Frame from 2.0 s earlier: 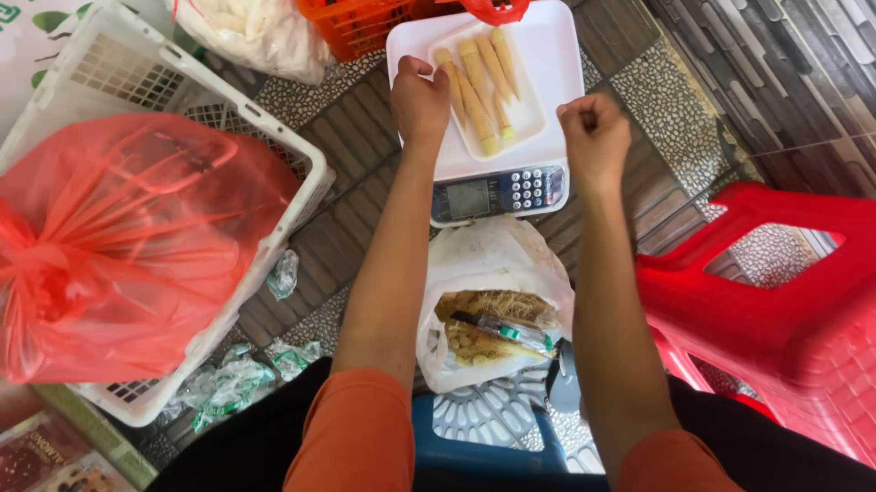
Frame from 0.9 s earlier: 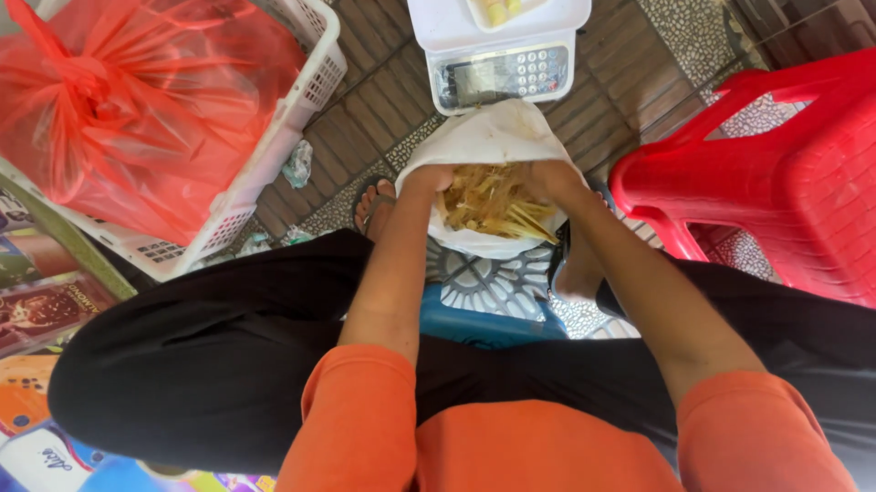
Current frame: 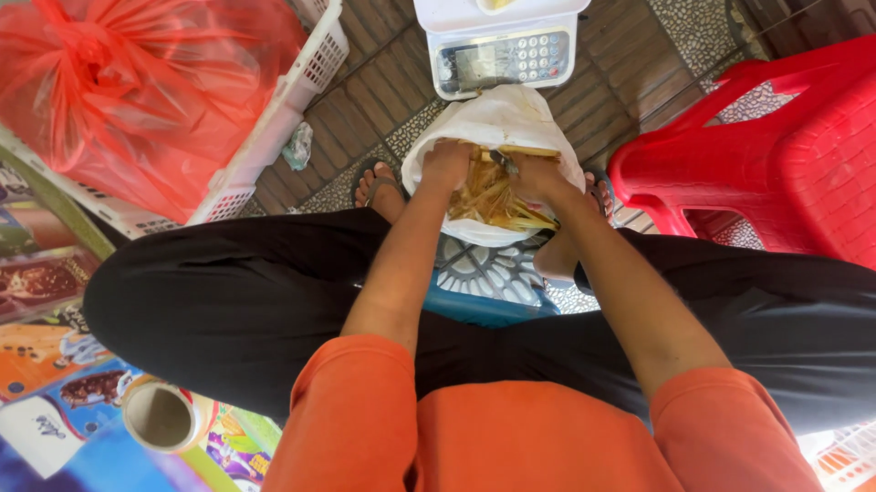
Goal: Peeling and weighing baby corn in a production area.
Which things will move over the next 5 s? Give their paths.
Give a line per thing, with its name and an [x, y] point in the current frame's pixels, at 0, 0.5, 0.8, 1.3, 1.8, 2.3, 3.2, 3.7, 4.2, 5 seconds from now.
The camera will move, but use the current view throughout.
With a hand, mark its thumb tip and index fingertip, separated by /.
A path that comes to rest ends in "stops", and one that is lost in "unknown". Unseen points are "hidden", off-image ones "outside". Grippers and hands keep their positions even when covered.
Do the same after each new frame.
baby corn cob: hidden hidden hidden hidden hidden [503, 149] [500, 166] [500, 166] [501, 166] [497, 172]
green and clear utility knife: [512, 167] hidden hidden hidden hidden hidden [543, 214] [543, 213] [541, 222] [532, 224]
left hand: [461, 160]/[468, 148] [461, 163]/[461, 152] [474, 170]/[481, 156] [480, 143]/[486, 125] [482, 146]/[482, 130] [503, 174]/[502, 154] [504, 181]/[512, 155] [504, 182]/[509, 156] [507, 183]/[507, 161] [502, 165]/[504, 150]
right hand: [512, 176]/[508, 153] [516, 161]/[513, 142] [528, 136]/[527, 125] [539, 123]/[543, 126] [536, 128]/[538, 127] [538, 153]/[526, 142] [522, 201]/[528, 157] [523, 196]/[527, 160] [521, 184]/[524, 161] [521, 188]/[530, 167]

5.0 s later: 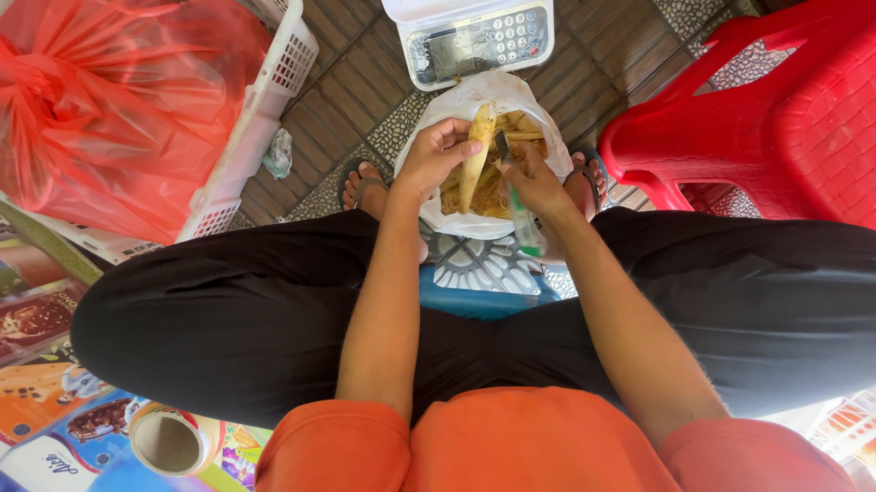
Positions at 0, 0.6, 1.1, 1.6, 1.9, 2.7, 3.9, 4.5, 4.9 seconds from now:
baby corn cob: [476, 154] [508, 167] [490, 153] [493, 160] [487, 156] [472, 161] [485, 165] [485, 166] [492, 164]
green and clear utility knife: [517, 202] [502, 212] stops
left hand: [480, 146]/[480, 131] [506, 154]/[508, 135] [494, 150]/[489, 128] [505, 158]/[494, 134] [490, 144]/[497, 130] [484, 159]/[487, 134] [496, 166]/[488, 145] [499, 173]/[489, 146] [490, 161]/[492, 134]
right hand: [503, 168]/[511, 146] [525, 130]/[524, 132] [547, 123]/[545, 127] [509, 141]/[510, 138] [510, 140]/[505, 134] [510, 169]/[510, 166] [523, 137]/[514, 137] [504, 149]/[505, 144] [511, 143]/[507, 142]

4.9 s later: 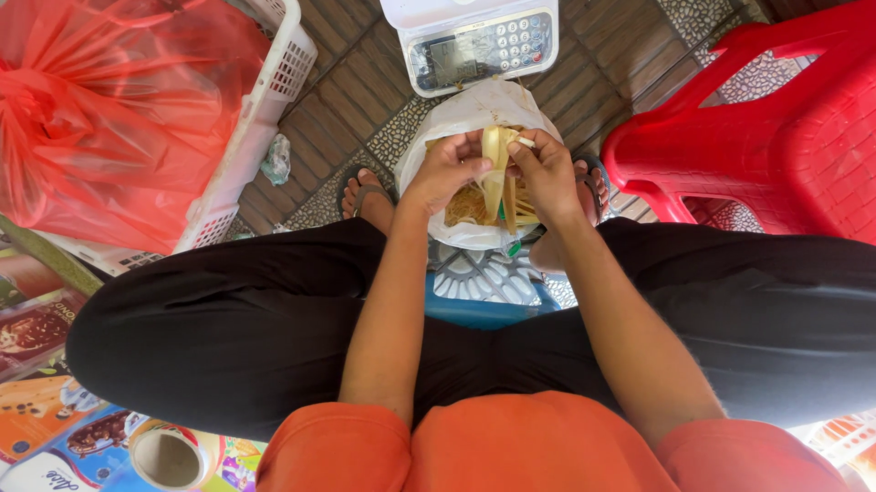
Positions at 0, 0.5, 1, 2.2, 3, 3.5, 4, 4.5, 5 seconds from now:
baby corn cob: [493, 167] [477, 161] [462, 179] [461, 164] [448, 157] [463, 155] [472, 154] stops
green and clear utility knife: [504, 217] [504, 217] [504, 217] [498, 202] [537, 204] [521, 209] [515, 217] stops
left hand: [490, 164]/[492, 136] [479, 147]/[482, 130] [485, 151]/[484, 130] [468, 173]/[469, 172] [449, 140]/[463, 155] [462, 144]/[479, 156] [469, 146]/[469, 175] [478, 150]/[470, 172] [484, 163]/[489, 133]
right hand: [511, 145]/[508, 144] [520, 153]/[518, 154] [487, 175]/[487, 157] [492, 216]/[513, 192] [526, 211]/[524, 187] [520, 176]/[510, 134] [512, 181]/[502, 139] [511, 182]/[507, 138] [516, 176]/[514, 134]

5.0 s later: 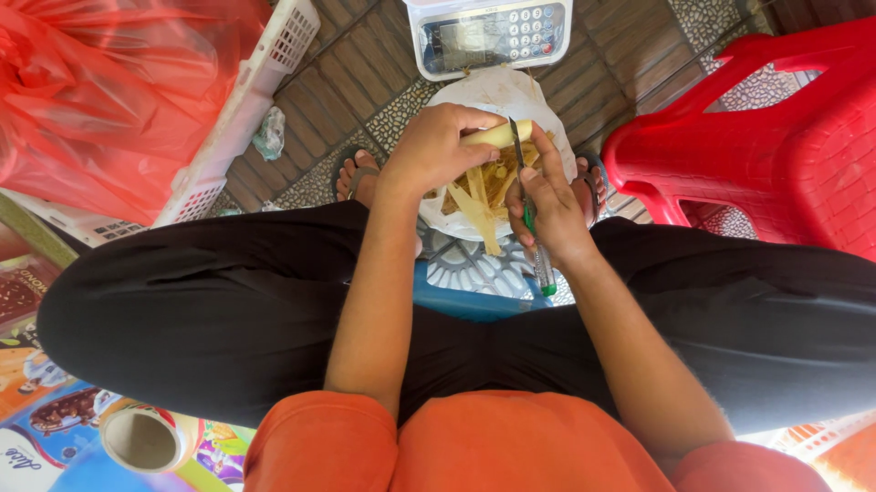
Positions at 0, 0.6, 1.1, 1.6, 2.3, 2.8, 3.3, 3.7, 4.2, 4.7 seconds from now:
baby corn cob: [486, 138] [497, 127] [487, 121] [489, 120] [484, 118] [496, 117] [466, 102] [490, 112] [481, 98] [470, 95]
green and clear utility knife: [528, 209] [531, 205] [531, 203] [532, 201] [535, 202] [533, 208] [531, 224] [551, 201] [526, 228] [506, 188]
left hand: [497, 155]/[504, 124] [496, 124]/[494, 122] [502, 133]/[502, 106] [508, 128]/[505, 104] [492, 103]/[490, 69] [499, 105]/[504, 68] [477, 89]/[467, 38] [486, 96]/[494, 68] [477, 87]/[487, 53] [479, 91]/[475, 43]
right hand: [529, 171]/[529, 127] [532, 168]/[533, 122] [533, 170]/[535, 119] [534, 167]/[536, 114] [540, 165]/[538, 107] [532, 164]/[526, 116] [513, 175]/[511, 149] [548, 148]/[534, 101] [509, 179]/[495, 148] [495, 176]/[509, 144]

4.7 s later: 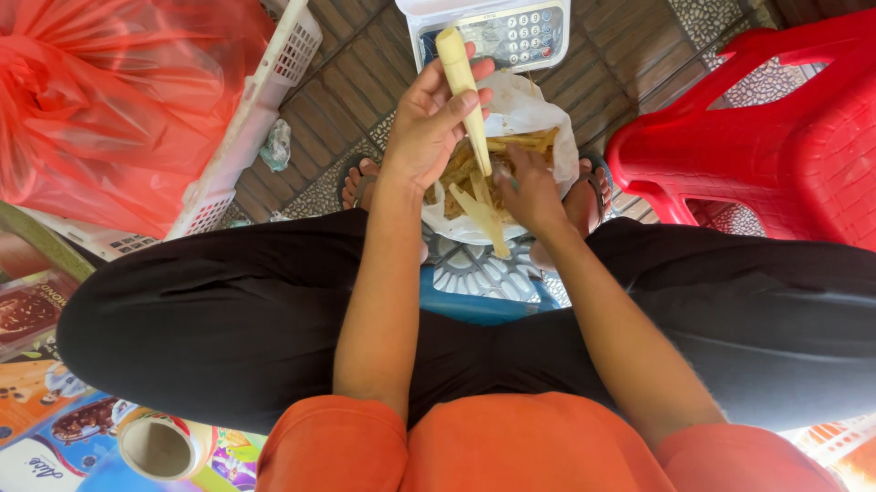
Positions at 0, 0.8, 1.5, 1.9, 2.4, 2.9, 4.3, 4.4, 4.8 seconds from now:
baby corn cob: [465, 98] [505, 122] [515, 120] [512, 117] [495, 117] [505, 158] [522, 134] [531, 132] [561, 122]
green and clear utility knife: [506, 189] [536, 201] stops
bunch of corn husk leaves: hidden [535, 133] [549, 134] [559, 135] [536, 145] [554, 145] [512, 198] stops
left hand: [474, 95]/[469, 47] [511, 127]/[506, 95] [516, 118]/[510, 99] [503, 112]/[515, 102] [476, 96]/[488, 92] [512, 158]/[519, 139] [523, 133]/[523, 113] [526, 128]/[519, 112] [520, 167]/[521, 153]
right hand: [495, 177]/[509, 145] [521, 133]/[520, 131] [520, 134]/[529, 121] [535, 129]/[548, 102] [513, 150]/[515, 142] [525, 141]/[528, 134] [521, 132]/[522, 119] [531, 123]/[534, 112] [563, 106]/[573, 97]

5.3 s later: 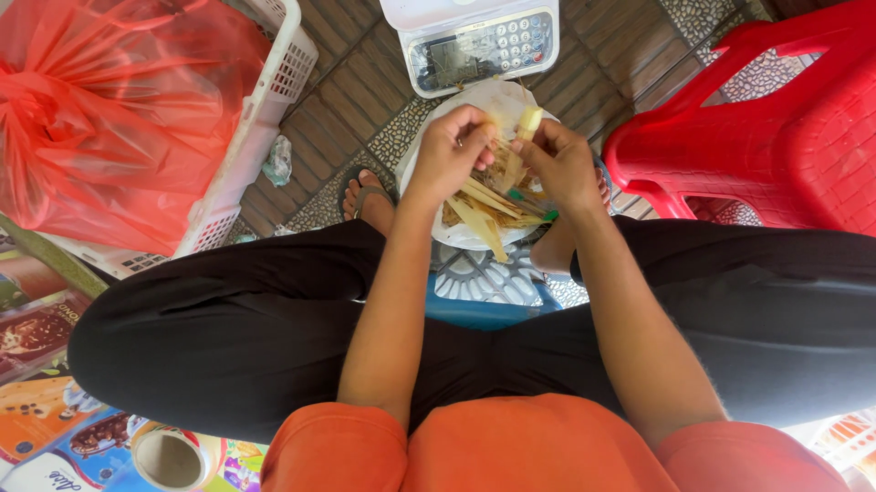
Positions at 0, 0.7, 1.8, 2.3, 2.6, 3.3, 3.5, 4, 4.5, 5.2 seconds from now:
left hand: [492, 129]/[494, 133] [520, 167]/[516, 115] [492, 125]/[485, 134] [509, 155]/[508, 164] [502, 144]/[497, 140] [507, 165]/[505, 162] [511, 183]/[499, 184] [500, 139]/[500, 140] [500, 186]/[485, 185] [503, 129]/[500, 127]
right hand: [514, 142]/[517, 138] [548, 125]/[535, 104] [524, 138]/[526, 123] [536, 131]/[529, 114] [525, 141]/[531, 122] [537, 127]/[525, 118] [533, 131]/[522, 118] [522, 143]/[517, 124] [511, 148]/[529, 125] [510, 149]/[534, 131]

